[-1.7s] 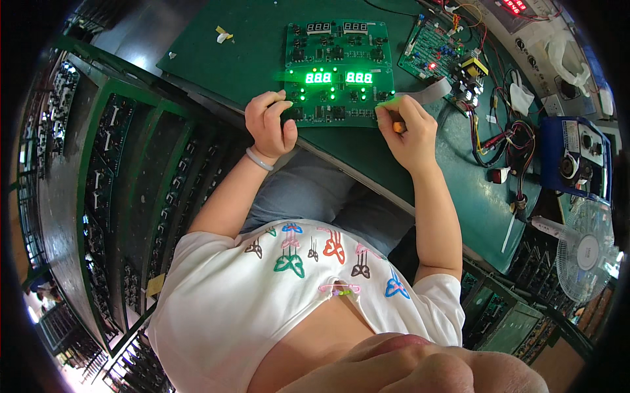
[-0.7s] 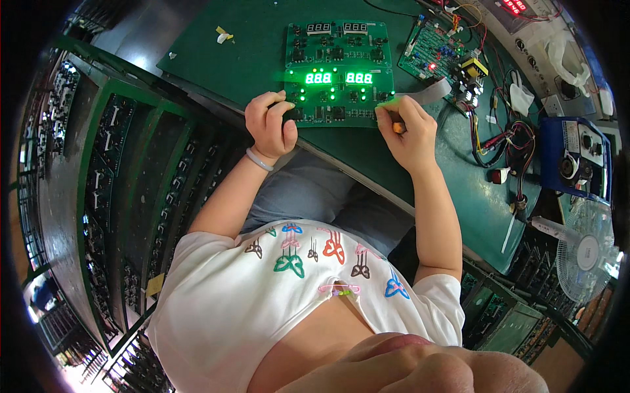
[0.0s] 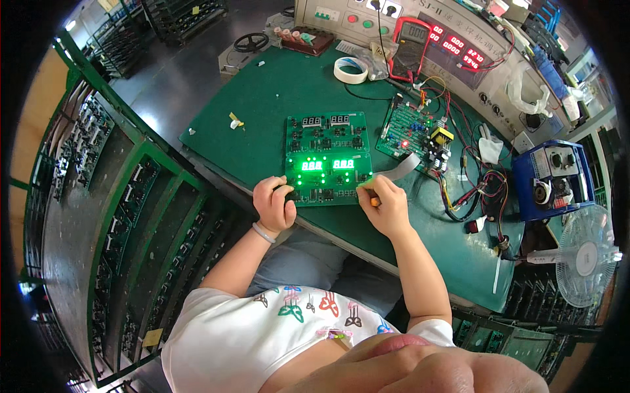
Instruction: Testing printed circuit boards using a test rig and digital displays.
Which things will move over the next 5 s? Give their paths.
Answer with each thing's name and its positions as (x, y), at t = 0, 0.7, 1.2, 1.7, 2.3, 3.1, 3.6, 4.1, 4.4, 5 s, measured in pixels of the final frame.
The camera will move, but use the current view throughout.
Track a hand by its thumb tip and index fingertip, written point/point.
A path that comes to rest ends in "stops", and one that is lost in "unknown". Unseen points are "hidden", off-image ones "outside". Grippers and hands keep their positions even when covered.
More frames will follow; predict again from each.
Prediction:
orange-handled screwdriver: (375, 201) (376, 198) (375, 198) (376, 198) (376, 198) (379, 199) (380, 196) (375, 194) (373, 193) (383, 191)

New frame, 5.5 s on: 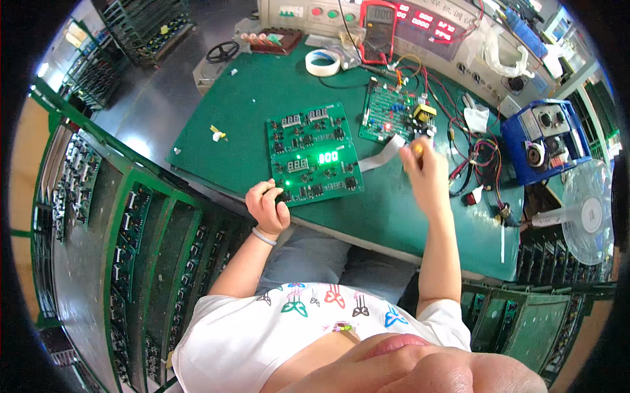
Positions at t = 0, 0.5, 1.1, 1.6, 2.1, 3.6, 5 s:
orange-handled screwdriver: (417, 150) (402, 138) (401, 137) (400, 169) (371, 160) (492, 159) (522, 146)
left hand: (285, 201)/(279, 188) (285, 202)/(281, 190) (286, 203)/(282, 190) (286, 200)/(280, 179) (282, 196)/(274, 174) (291, 198)/(280, 177) (289, 197)/(278, 180)
right hand: (403, 149)/(413, 153) (386, 131)/(391, 127) (383, 129)/(389, 127) (397, 146)/(391, 154) (353, 164)/(361, 156) (478, 153)/(485, 145) (520, 141)/(520, 133)

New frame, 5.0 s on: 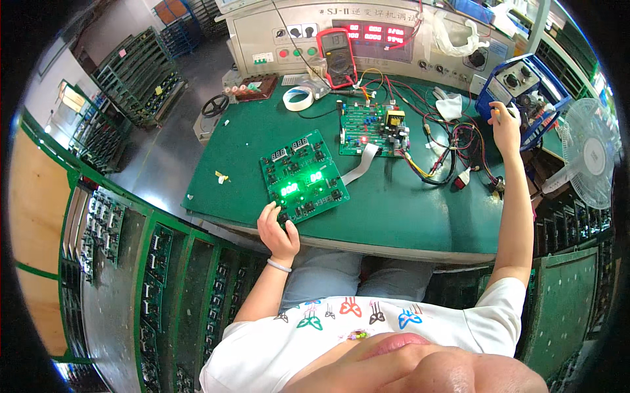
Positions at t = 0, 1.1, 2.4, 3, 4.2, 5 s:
right hand: (493, 112)/(491, 104) (515, 80)/(520, 82) (518, 70)/(512, 62) (526, 58)/(541, 67) (534, 58)/(529, 52) (520, 59)/(531, 60)

